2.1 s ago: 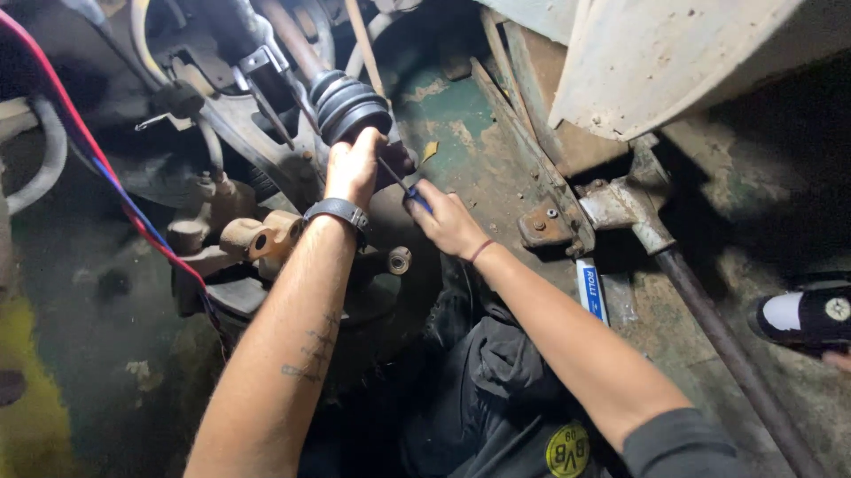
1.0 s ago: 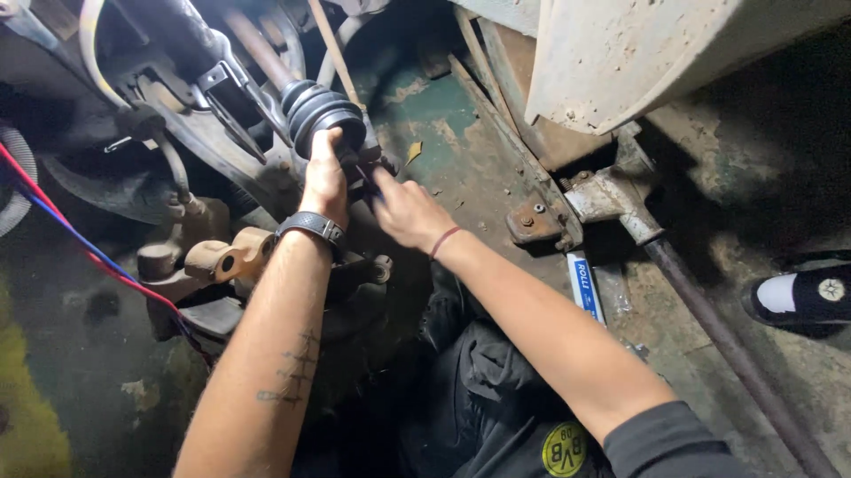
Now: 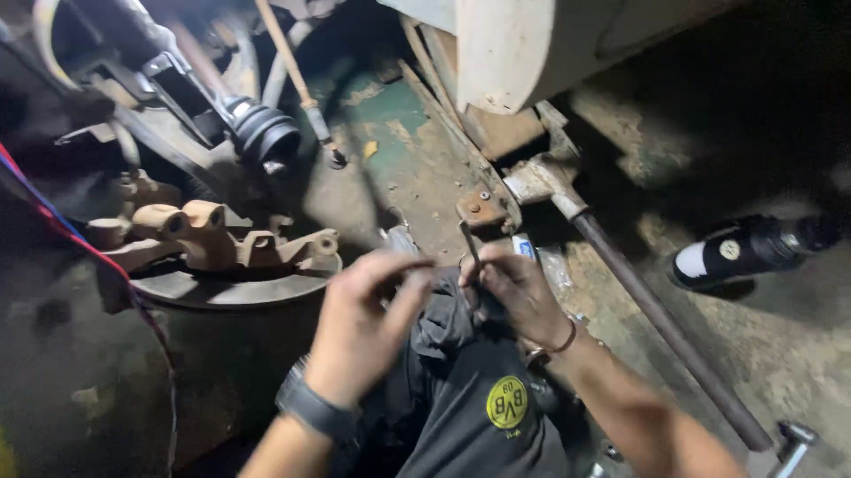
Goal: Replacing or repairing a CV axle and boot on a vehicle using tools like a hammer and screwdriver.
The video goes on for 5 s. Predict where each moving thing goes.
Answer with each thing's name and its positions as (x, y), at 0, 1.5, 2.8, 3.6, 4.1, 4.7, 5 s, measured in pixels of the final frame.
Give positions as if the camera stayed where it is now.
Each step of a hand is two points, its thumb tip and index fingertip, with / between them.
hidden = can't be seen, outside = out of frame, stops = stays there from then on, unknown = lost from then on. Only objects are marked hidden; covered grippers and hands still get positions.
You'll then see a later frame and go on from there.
blue-handled screwdriver: (475, 262) (604, 408) stops
ball-peen hammer: hidden hidden (587, 451) (567, 190) (554, 203) (580, 214) (617, 255)
small metal circlip: (444, 270) (460, 332) hidden hidden hidden hidden hidden
left hand: (417, 267)/(416, 247) (446, 339)/(446, 322) (505, 205)/(501, 196) (508, 207)/(509, 194) (507, 207)/(508, 194) (510, 218)/(508, 199) (515, 203)/(511, 198)
right hand: (489, 263)/(470, 278) outside/(583, 468) outside/(601, 463) (566, 220)/(582, 220) (561, 220)/(568, 220) (588, 241)/(591, 244) (619, 277)/(608, 284)

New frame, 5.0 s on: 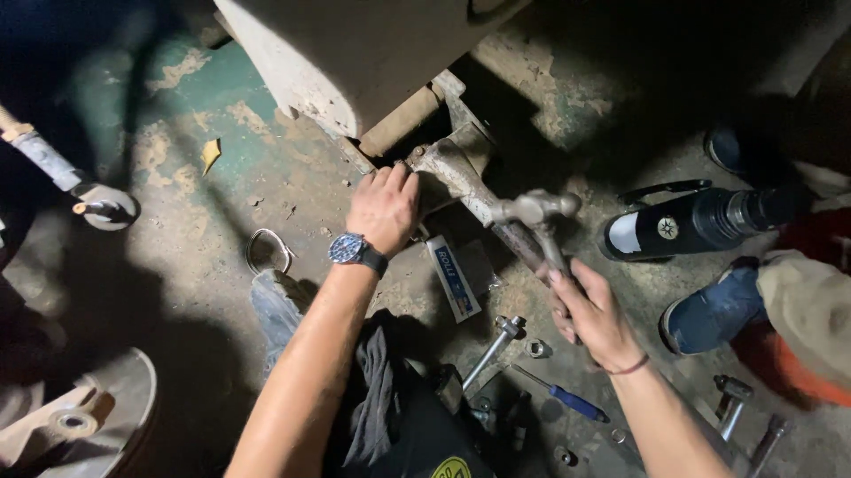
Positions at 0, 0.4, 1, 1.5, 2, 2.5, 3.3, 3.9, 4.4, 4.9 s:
ball-peen hammer: (547, 242) (540, 262) (552, 293) (435, 352) (490, 303) (578, 240) (474, 185) (476, 176) (479, 175) (488, 169)
small metal circlip: hidden hidden hidden (395, 408) (436, 350) hidden hidden hidden hidden (430, 191)
left hand: (418, 192)/(411, 186) (426, 203)/(423, 198) (437, 257)/(425, 235) (378, 435)/(378, 420) (422, 359)/(422, 348) (449, 176)/(434, 163) (427, 199)/(415, 180) (421, 188)/(417, 184) (419, 184)/(417, 180) (429, 198)/(421, 189)
right hand: (552, 272)/(541, 277) (538, 296)/(530, 295) (526, 339)/(530, 342) (416, 416)/(417, 411) (454, 354)/(453, 351) (589, 262)/(567, 264) (498, 208)/(501, 192) (490, 207)/(497, 188) (483, 206)/(493, 188) (494, 200)/(495, 206)

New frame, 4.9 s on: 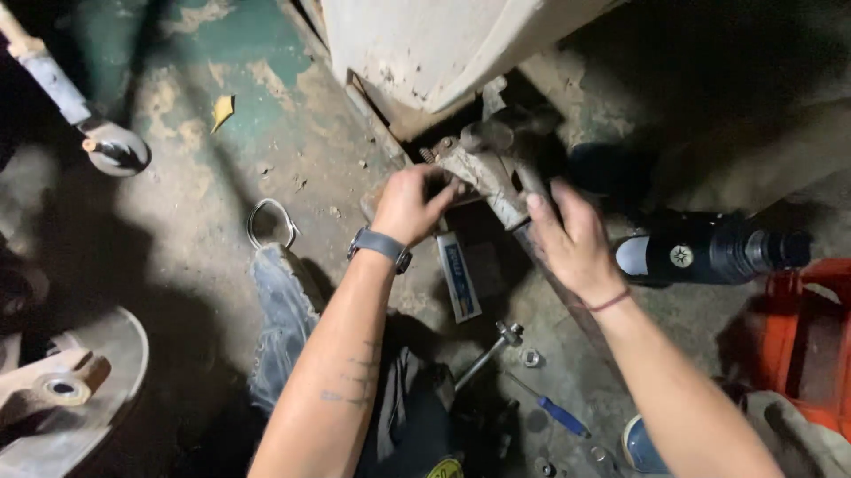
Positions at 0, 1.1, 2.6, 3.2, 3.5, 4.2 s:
ball-peen hammer: (524, 169) (535, 148) (513, 175) (524, 174) (524, 156) (500, 156)
small metal circlip: (456, 185) (489, 188) hidden (445, 166) (458, 171) (464, 181)
left hand: (455, 191)/(446, 181) (483, 193)/(483, 186) (451, 192)/(442, 166) (447, 175)/(442, 169) (452, 178)/(452, 175) (456, 192)/(452, 181)
right hand: (528, 201)/(524, 207) (504, 183)/(505, 187) (520, 209)/(528, 186) (538, 205)/(527, 207) (502, 195)/(502, 191) (483, 188)/(485, 185)

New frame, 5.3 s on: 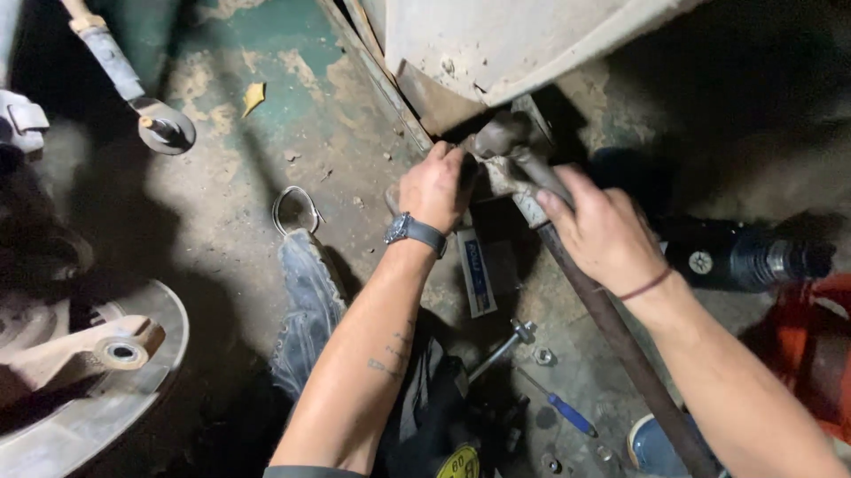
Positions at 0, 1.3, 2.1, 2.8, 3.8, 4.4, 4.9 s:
small metal circlip: hidden outside (165, 102) (144, 122) (88, 71) (101, 76) (100, 90)
left hand: (458, 184)/(457, 162) outside/(457, 477) (69, 148)/(52, 150) (27, 61)/(95, 99) (61, 84)/(94, 123) (82, 90)/(113, 133) (96, 98)/(123, 143)
right hand: (537, 199)/(539, 178) (534, 390)/(523, 356) (174, 114)/(178, 117) (160, 122)/(162, 116) (100, 79)/(106, 70) (114, 80)/(115, 78) (104, 117)/(96, 86)

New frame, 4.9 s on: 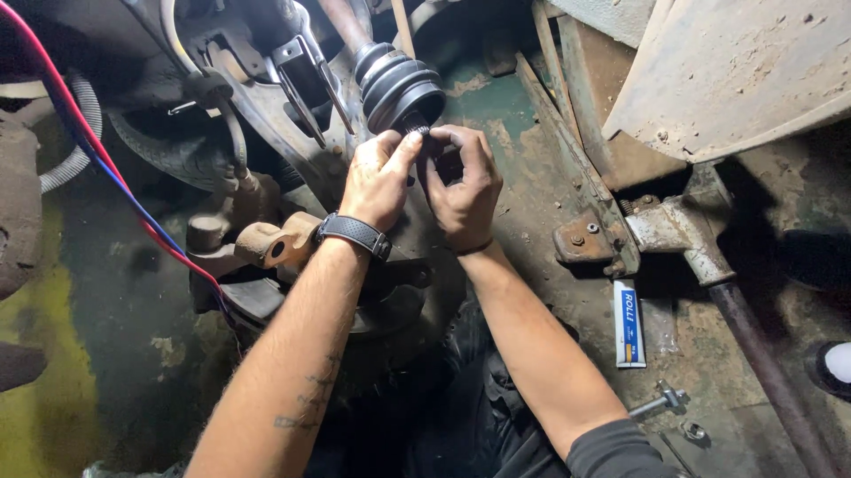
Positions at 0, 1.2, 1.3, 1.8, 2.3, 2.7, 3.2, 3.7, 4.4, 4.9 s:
CV axle shaft with black ribbed boot: (399, 88) (394, 88) (394, 84) (372, 92) (363, 96) (354, 101) (355, 99) (354, 97) (351, 89) (358, 90)
left hand: (416, 137)/(412, 167) (414, 125)/(414, 163) (408, 119)/(419, 154) (388, 116)/(408, 153) (388, 114)/(420, 141) (392, 117)/(415, 161) (387, 115)/(412, 146) (378, 111)/(413, 141) (357, 101)/(410, 118) (367, 102)/(421, 140)
right hand: (423, 149)/(434, 130) (433, 136)/(429, 123) (438, 123)/(433, 115) (417, 127)/(412, 114) (404, 135)/(403, 124) (403, 136)/(405, 124) (409, 124)/(390, 117) (404, 118)/(402, 115) (404, 96)/(413, 104) (410, 100)/(410, 106)

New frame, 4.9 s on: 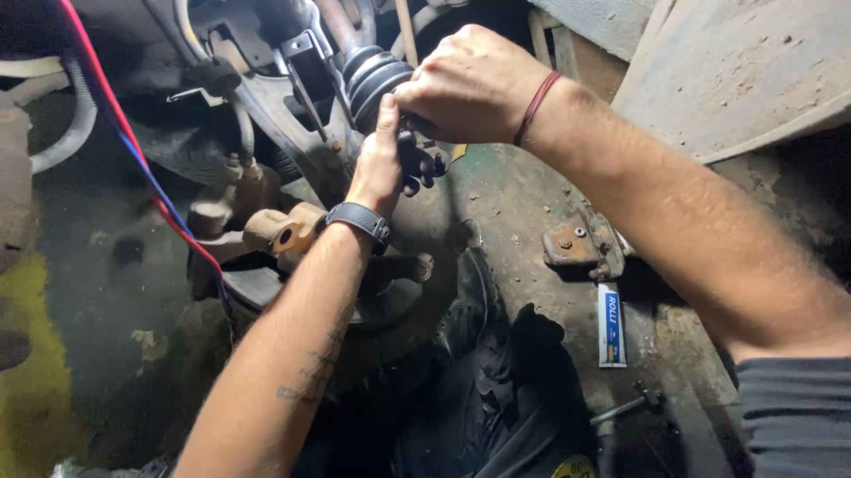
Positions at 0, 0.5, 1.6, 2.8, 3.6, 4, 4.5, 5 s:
CV axle shaft with black ribbed boot: (375, 84) (383, 88) (381, 87) (392, 90) (388, 91) (394, 91) (393, 94) (397, 85)
left hand: (379, 97)/(426, 137) (388, 100)/(426, 137) (394, 100)/(431, 138) (421, 102)/(436, 156) (418, 107)/(428, 151) (422, 113)/(419, 155) (383, 92)/(423, 115) (382, 95)/(408, 112)
right hand: (421, 98)/(421, 103) (424, 120)/(425, 116) (420, 119)/(417, 117) (424, 125)/(429, 126) (429, 128)/(432, 124) (440, 150)/(447, 144) (446, 140)/(435, 150) (419, 118)/(416, 146)

